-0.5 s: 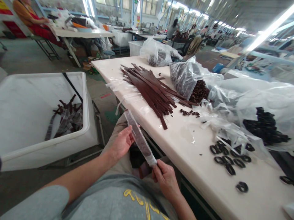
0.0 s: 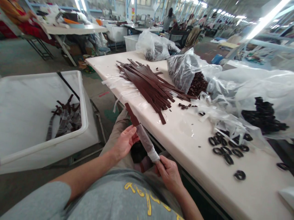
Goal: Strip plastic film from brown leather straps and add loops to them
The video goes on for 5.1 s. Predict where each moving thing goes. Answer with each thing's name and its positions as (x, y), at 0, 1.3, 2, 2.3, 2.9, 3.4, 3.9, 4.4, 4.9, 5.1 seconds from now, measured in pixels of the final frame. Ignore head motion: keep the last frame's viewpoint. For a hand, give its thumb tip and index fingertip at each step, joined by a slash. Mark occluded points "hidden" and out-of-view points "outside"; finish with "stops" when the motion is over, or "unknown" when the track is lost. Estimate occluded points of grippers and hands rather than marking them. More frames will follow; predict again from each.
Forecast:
brown leather strap in clear plastic sleeve: (146, 141) (160, 152) (164, 159) (164, 159) (164, 163) (163, 165) (160, 172) (165, 174) (184, 162) (183, 163)
small brown leather loop: hidden hidden hidden hidden hidden hidden (185, 108) (188, 107) (177, 151) (176, 155)
left hand: (139, 132)/(140, 129) (164, 158)/(164, 152) (161, 152)/(158, 144) (163, 153)/(159, 144) (159, 161)/(163, 156) (159, 164)/(159, 166) (183, 108)/(184, 105) (183, 109)/(190, 102) (175, 154)/(185, 140) (173, 158)/(187, 146)
right hand: (155, 160)/(156, 170) (172, 169)/(166, 169) (165, 165)/(165, 157) (164, 161)/(164, 155) (166, 165)/(164, 165) (166, 170)/(163, 171) (158, 172)/(156, 172) (164, 175)/(161, 175) (187, 167)/(185, 168) (183, 166)/(180, 166)

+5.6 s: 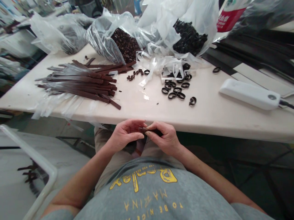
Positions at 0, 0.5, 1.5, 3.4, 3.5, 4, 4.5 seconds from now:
brown leather strap in clear plastic sleeve: (147, 130) (144, 132) (139, 135) (163, 115) (173, 126) (143, 148) (145, 136)
small brown leather loop: (141, 129) (137, 130) (140, 137) (157, 122) (166, 126) hidden hidden
left hand: (143, 136)/(145, 122) (135, 130)/(136, 127) (140, 139)/(140, 135) (151, 139)/(150, 134) (139, 134)/(140, 134) (136, 148)/(139, 146) (122, 140)/(125, 144)
right hand: (146, 132)/(146, 134) (141, 137)/(140, 132) (139, 143)/(139, 146) (150, 129)/(144, 132) (155, 131)/(150, 131) (146, 149)/(142, 141) (149, 136)/(152, 145)

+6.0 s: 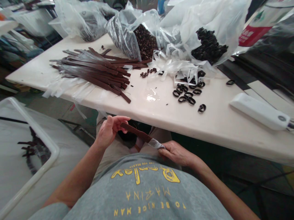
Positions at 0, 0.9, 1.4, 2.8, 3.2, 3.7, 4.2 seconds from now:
brown leather strap in clear plastic sleeve: (145, 136) (144, 132) (145, 136) (156, 134) (148, 127) (147, 130) (142, 131)
small brown leather loop: (142, 75) (142, 75) (142, 75) (140, 101) (140, 124) (142, 130) (137, 130)
left hand: (114, 116)/(129, 121) (141, 128)/(141, 120) (143, 136)/(147, 136) (140, 102)/(140, 97) (140, 127)/(140, 122) (142, 133)/(143, 127) (137, 129)/(138, 126)
right hand: (159, 151)/(165, 160) (144, 134)/(143, 132) (148, 136)/(148, 139) (156, 136)/(156, 138) (147, 129)/(148, 132) (145, 132)/(145, 135) (143, 135)/(146, 137)

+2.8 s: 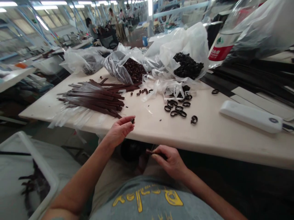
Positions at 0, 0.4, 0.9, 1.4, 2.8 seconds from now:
brown leather strap in clear plastic sleeve: (153, 153) (142, 147) (142, 151) (138, 152) (133, 155)
small brown leather loop: (133, 121) (134, 145) (137, 151) (133, 152) (142, 158)
left hand: (132, 123)/(132, 117) (134, 148)/(135, 142) (137, 154)/(138, 147) (132, 151)/(133, 147) (140, 162)/(140, 156)
right hand: (153, 155)/(154, 157) (141, 150)/(143, 152) (139, 153)/(140, 156) (139, 156)/(143, 158) (140, 162)/(144, 165)

